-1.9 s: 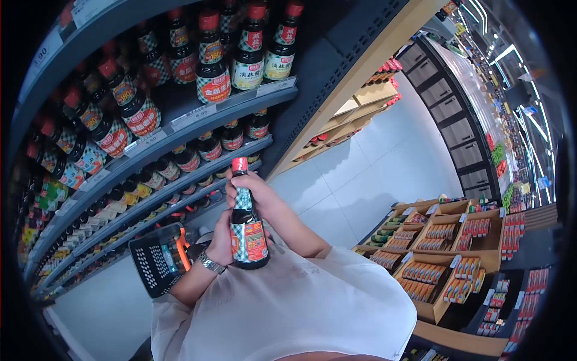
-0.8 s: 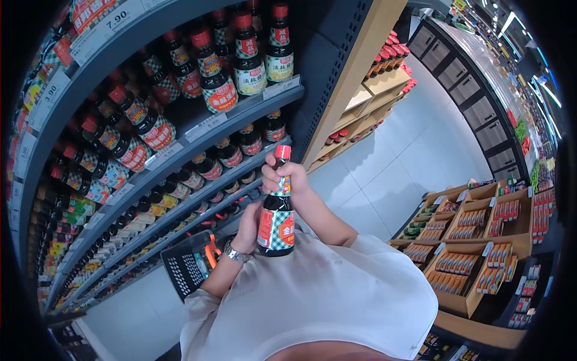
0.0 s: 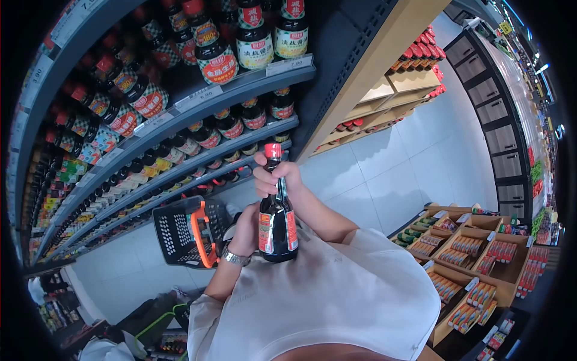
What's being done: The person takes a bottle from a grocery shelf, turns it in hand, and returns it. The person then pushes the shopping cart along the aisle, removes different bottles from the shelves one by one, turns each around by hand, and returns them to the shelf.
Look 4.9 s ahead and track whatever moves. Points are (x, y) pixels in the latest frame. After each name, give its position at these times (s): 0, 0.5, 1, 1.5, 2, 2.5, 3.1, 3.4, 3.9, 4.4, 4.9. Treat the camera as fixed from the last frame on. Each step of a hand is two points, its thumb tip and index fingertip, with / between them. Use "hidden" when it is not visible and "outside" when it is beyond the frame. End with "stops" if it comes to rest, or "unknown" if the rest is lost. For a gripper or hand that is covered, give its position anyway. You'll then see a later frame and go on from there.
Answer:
red-capped light soy sauce bottle: (277, 215) (251, 215) (205, 221) (202, 230) (227, 229) (284, 242) (310, 224) (300, 222) (258, 216) (233, 201) (232, 200)
left hand: (252, 200)/(276, 205) (238, 203)/(259, 209) (202, 206)/(232, 219) (197, 218)/(223, 231) (214, 231)/(226, 223) (270, 235)/(290, 236) (299, 232)/(296, 218) (290, 231)/(286, 217) (248, 221)/(248, 209) (225, 205)/(225, 194) (221, 199)/(224, 192)
right hand: (273, 173)/(263, 162) (238, 179)/(238, 169) (207, 178)/(196, 171) (196, 187)/(192, 183) (225, 195)/(220, 182) (306, 203)/(294, 191) (312, 183)/(309, 176) (301, 181)/(296, 175) (263, 168)/(256, 162) (229, 148)/(228, 145) (237, 150)/(232, 147)

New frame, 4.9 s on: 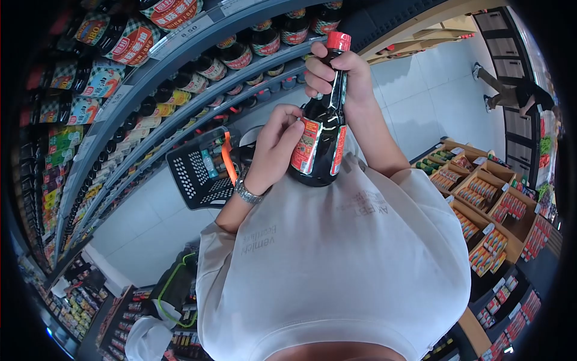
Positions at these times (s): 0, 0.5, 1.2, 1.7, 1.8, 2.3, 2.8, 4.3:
red-capped light soy sauce bottle: (322, 125) (336, 142) (329, 146) (318, 124) (316, 118) (283, 117) (258, 94) outside
left hand: (301, 124)/(301, 115) (311, 132)/(337, 141) (301, 136)/(334, 140) (292, 129)/(308, 122) (280, 127)/(301, 117) (278, 157)/(284, 123) (268, 144)/(234, 94) (206, 21)/(166, 2)
right hand: (335, 60)/(324, 55) (357, 79)/(345, 75) (336, 81)/(326, 80) (318, 65)/(299, 49) (333, 54)/(306, 37) (287, 58)/(276, 43) (244, 52)/(258, 28) unknown

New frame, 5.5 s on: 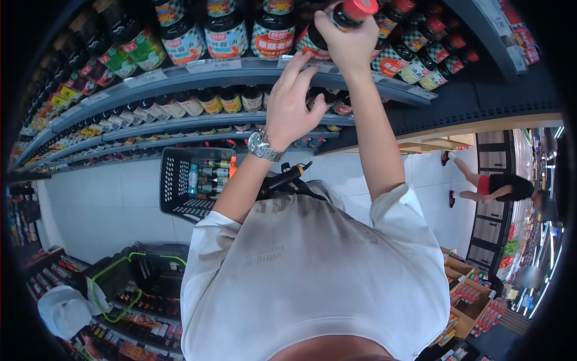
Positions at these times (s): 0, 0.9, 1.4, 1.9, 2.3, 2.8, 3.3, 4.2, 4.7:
red-capped mushroom dark soy sauce bottle: (330, 30) (342, 168) (361, 173) (367, 181) (354, 185) (336, 191) (313, 189) (274, 184) (279, 179)
left hand: (318, 94)/(316, 68) (319, 152)/(350, 168) (367, 178)/(367, 175) (376, 185)/(373, 182) (353, 185)/(362, 186) (330, 188)/(341, 190) (296, 186)/(315, 191) (253, 176)/(272, 182) (258, 168)/(281, 177)
right hand: (321, 12)/(334, 6) (387, 141)/(377, 130) (391, 143)/(382, 138) (393, 151)/(384, 147) (373, 150)/(366, 149) (353, 153)/(346, 152) (328, 148)/(319, 145) (276, 139)/(266, 135) (288, 133)/(280, 131)

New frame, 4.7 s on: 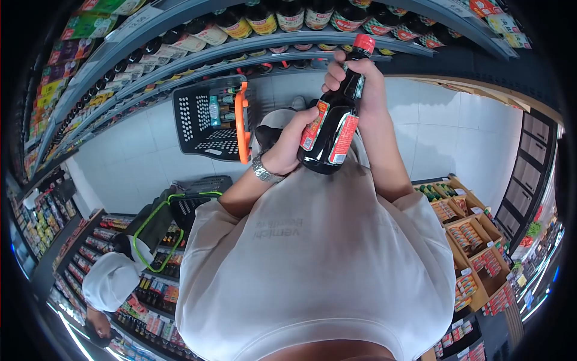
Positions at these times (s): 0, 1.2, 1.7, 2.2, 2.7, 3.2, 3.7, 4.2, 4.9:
red-capped mushroom dark soy sauce bottle: (335, 117) (387, 115) (362, 120) (351, 126) (347, 127) (348, 119) (353, 136) (377, 138) (399, 148)
left hand: (311, 107)/(340, 117) (369, 108)/(378, 114) (341, 111)/(358, 123) (328, 119)/(346, 125) (326, 125)/(342, 123) (334, 127)/(336, 119) (333, 147)/(350, 125) outside/(215, 352) outside
right hand: (352, 63)/(340, 58) (412, 73)/(398, 64) (385, 74)/(373, 66) (375, 80)/(360, 70) (367, 81)/(356, 74) (357, 69)/(355, 63) (374, 83)/(362, 65) (414, 97)/(410, 74) (445, 116)/(439, 96)

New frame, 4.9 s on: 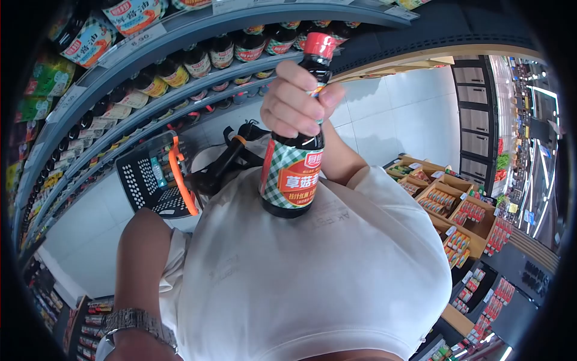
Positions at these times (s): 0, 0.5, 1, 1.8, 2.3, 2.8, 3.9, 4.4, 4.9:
red-capped mushroom dark soy sauce bottle: (298, 149) (342, 133) (374, 116) (330, 110) (286, 121) (241, 136) (248, 150) (314, 115) (369, 89)
right hand: (332, 101)/(318, 87) (368, 90)/(357, 76) (386, 82)/(378, 70) (336, 57)/(322, 51) unknown

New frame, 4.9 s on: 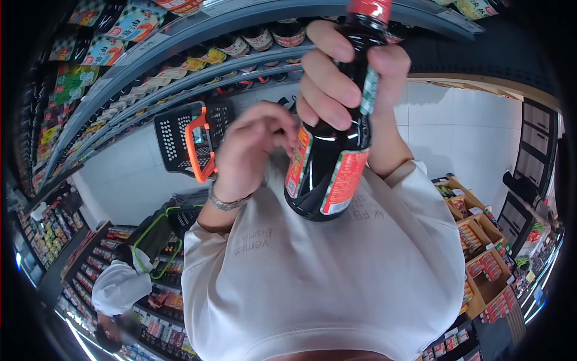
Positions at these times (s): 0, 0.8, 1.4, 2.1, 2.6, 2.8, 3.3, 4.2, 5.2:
red-capped mushroom dark soy sauce bottle: (335, 140) (320, 116) (257, 160) (220, 186) (195, 166) (184, 167) (289, 98) hidden outside
left hand: (251, 118)/(286, 121) (271, 108)/(311, 105) (238, 149)/(262, 149) (217, 193)/(222, 151) (164, 165)/(208, 146) (152, 180)/(211, 148) (220, 104)/(282, 93) (200, 61)/(208, 27) (216, 25)/outside
right hand: (384, 53)/(349, 55) (335, 42)/(315, 48) (278, 94)/(254, 94) (233, 142)/(215, 139) (152, 113)/(161, 116) (133, 112)/(142, 105) (252, 61)/(294, 30) unknown

